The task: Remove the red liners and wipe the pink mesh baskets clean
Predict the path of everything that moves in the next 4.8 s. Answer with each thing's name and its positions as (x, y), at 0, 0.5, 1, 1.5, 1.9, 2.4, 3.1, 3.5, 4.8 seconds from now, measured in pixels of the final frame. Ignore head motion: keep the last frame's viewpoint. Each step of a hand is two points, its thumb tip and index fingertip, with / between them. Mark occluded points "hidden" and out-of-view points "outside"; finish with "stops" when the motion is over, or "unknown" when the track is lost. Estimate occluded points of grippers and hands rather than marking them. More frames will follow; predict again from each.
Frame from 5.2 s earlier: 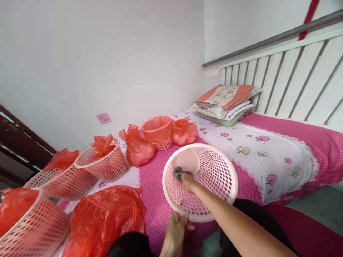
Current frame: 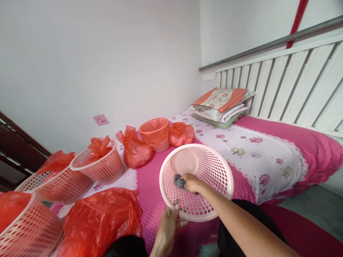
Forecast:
empty pink mesh basket: (196, 182) (191, 177) (187, 178) (197, 184) (193, 183) (191, 181) (195, 186) (199, 186) (182, 185)
gray cleaning cloth: (180, 181) (187, 203) (184, 167) (178, 173) (180, 186) (183, 177) (188, 166) (183, 176) hidden
left hand: (182, 202)/(180, 201) (173, 194)/(176, 201) (166, 192)/(167, 195) (179, 200)/(175, 196) (171, 198)/(171, 197) (170, 197)/(170, 199) (170, 195)/(167, 192) (170, 196)/(168, 191) (149, 164)/(148, 167)
right hand: (187, 188)/(184, 189) (187, 204)/(186, 200) (186, 165)/(184, 165) (174, 173)/(176, 169) (178, 190)/(180, 191) unknown

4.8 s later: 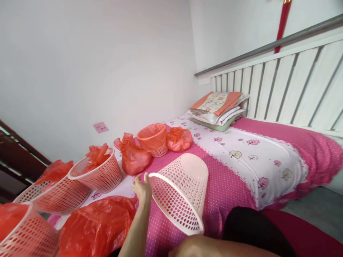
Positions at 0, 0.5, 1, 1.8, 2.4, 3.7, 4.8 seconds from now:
empty pink mesh basket: (180, 191) (184, 191) (165, 189) (164, 187) (164, 187) (164, 187) (166, 191)
gray cleaning cloth: hidden hidden hidden (184, 200) (170, 206) (181, 195) (189, 165)
left hand: (145, 171)/(145, 174) (181, 184)/(180, 181) (146, 186)/(148, 186) (172, 212)/(165, 199) (164, 204)/(158, 198) (165, 210)/(159, 203) (167, 217)/(166, 212)

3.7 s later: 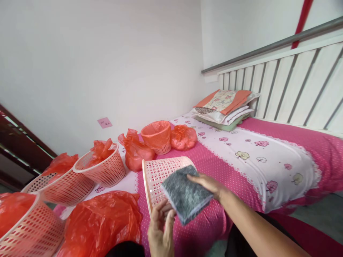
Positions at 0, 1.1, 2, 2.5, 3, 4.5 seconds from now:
empty pink mesh basket: (168, 185) (170, 189) (169, 189) (171, 189) (171, 188) (172, 191)
gray cleaning cloth: (186, 193) (194, 164) (180, 166) (163, 176) (161, 190) (173, 181)
left hand: (170, 208)/(164, 201) (171, 215)/(170, 210) (171, 215)/(172, 207) (171, 218)/(172, 205) (169, 215)/(167, 202) (172, 221)/(173, 212)
right hand: (186, 174)/(182, 177) (192, 168)/(191, 158) (178, 177)/(172, 162) (166, 192)/(154, 175) (163, 210)/(149, 193) (173, 198)/(162, 180)

